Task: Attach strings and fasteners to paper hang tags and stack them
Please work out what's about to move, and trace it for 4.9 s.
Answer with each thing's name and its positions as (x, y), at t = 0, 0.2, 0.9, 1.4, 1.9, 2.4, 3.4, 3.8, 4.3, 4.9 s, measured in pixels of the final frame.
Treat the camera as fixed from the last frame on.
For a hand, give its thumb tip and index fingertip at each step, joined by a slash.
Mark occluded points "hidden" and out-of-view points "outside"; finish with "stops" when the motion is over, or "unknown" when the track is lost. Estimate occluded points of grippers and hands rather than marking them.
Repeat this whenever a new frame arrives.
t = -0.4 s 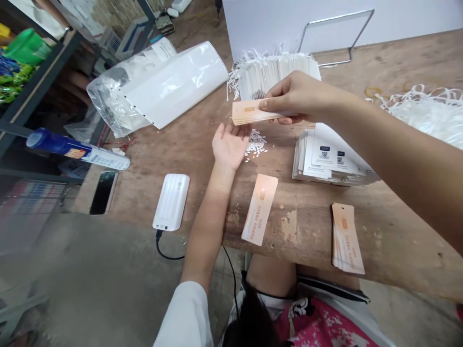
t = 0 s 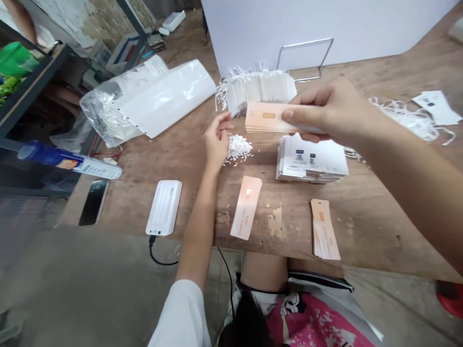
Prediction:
bunch of peach paper hang tags: (279, 118) (330, 165) (361, 274) (345, 238) (329, 230) stops
bunch of peach paper hang tags: (246, 207) (246, 207) (246, 207) (246, 207) (246, 207) (246, 207) (242, 200) (241, 202) (285, 245) (287, 201)
left hand: (235, 127)/(230, 112) (292, 174)/(280, 121) (343, 255)/(330, 230) (345, 218)/(323, 206) (321, 210)/(318, 203) (259, 199)/(240, 190) (243, 196)/(232, 189) (244, 198)/(235, 192) (295, 241)/(276, 207) (263, 203)/(245, 163)
right hand: (283, 117)/(296, 132) (334, 160)/(321, 172) (377, 306)/(386, 288) (346, 267)/(356, 253) (348, 268)/(367, 257) (368, 271)/(383, 258) (371, 272)/(379, 254) (374, 272)/(383, 253) (320, 293)/(325, 259) (320, 215)/(296, 189)

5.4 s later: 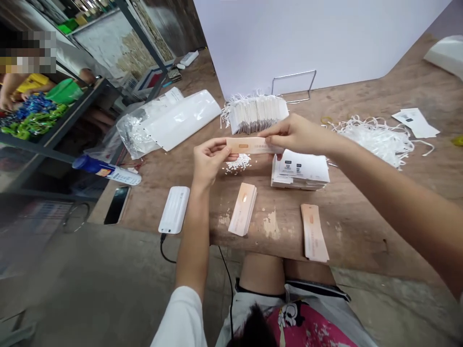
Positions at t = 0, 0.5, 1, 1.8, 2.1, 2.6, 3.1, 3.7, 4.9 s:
bunch of peach paper hang tags: (253, 146) (243, 143) (248, 147) (243, 149) (245, 150) (246, 152) (245, 149) stops
left hand: (234, 146)/(232, 141) (235, 147)/(234, 144) (236, 152)/(233, 149) (236, 152)/(235, 150) (238, 153)/(239, 149) (238, 157)/(241, 152) (240, 148)/(237, 152) (242, 151)/(240, 152) (237, 147)/(238, 147)
right hand: (267, 140)/(257, 146) (241, 143)/(250, 143) (244, 150)/(249, 150) unknown

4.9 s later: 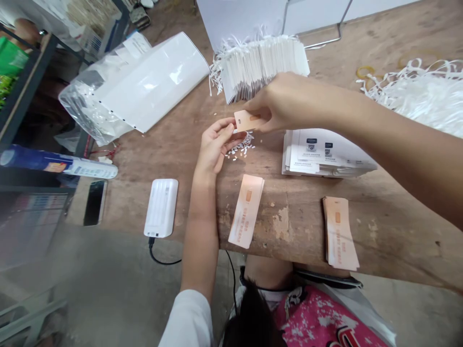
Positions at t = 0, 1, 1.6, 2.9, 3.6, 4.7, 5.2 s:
bunch of peach paper hang tags: (250, 120) (247, 124) (252, 125) (452, 246) (456, 294) (429, 287) (404, 279)
left hand: (234, 121)/(237, 121) (236, 123)/(238, 123) (234, 136)/(231, 137) (241, 139)/(257, 122) (311, 204)/(309, 184) (266, 137)/(247, 137) (326, 191)/(316, 190)
right hand: (254, 124)/(270, 120) (248, 130)/(254, 130) (259, 130)/(271, 130) (434, 255)/(421, 218) (445, 304)/(425, 260) (425, 300)/(405, 260) (392, 286)/(387, 248)

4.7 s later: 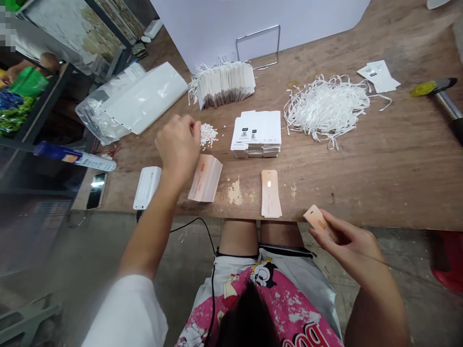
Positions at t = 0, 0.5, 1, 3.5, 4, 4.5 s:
bunch of peach paper hang tags: (320, 224) (290, 211) (275, 195) (270, 194) stops
left hand: (201, 125)/(196, 129) (231, 153)/(234, 157) (265, 170)/(267, 171) (200, 181)/(194, 175) stops
right hand: (313, 229)/(314, 212) (283, 216)/(285, 195) (282, 205)/(280, 191) unknown

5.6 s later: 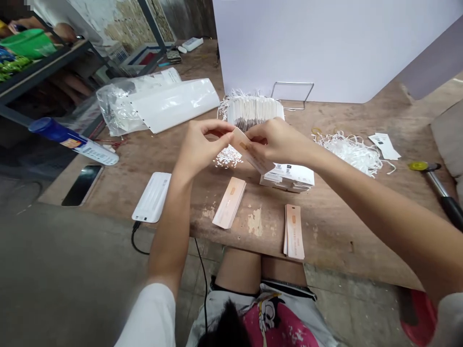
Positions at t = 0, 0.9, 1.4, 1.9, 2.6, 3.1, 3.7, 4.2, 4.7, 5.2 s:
left hand: (234, 134)/(237, 129) (234, 147)/(234, 144) (239, 149)/(238, 146) (238, 153)/(240, 149) (238, 152)/(239, 152) (239, 151)/(234, 150) (235, 144)/(237, 150) (238, 141)/(240, 146) (237, 148)/(239, 146) (239, 154)/(239, 152)

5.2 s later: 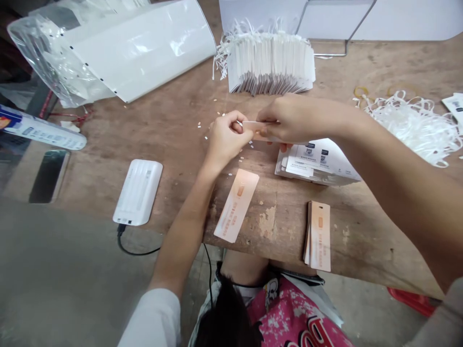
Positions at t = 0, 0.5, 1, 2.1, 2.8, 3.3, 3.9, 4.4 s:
bunch of peach paper hang tags: (266, 132) (282, 127) (282, 126) (275, 134) (279, 136) (284, 129) (287, 132) hidden
left hand: (247, 132)/(248, 129) (254, 120)/(255, 124) (253, 118)/(256, 124) (248, 131)/(250, 128) (250, 128)/(255, 128) (251, 121)/(252, 121) (258, 124)/(256, 126) (235, 135)/(243, 131)
right hand: (261, 132)/(274, 137) (271, 126)/(272, 134) unknown

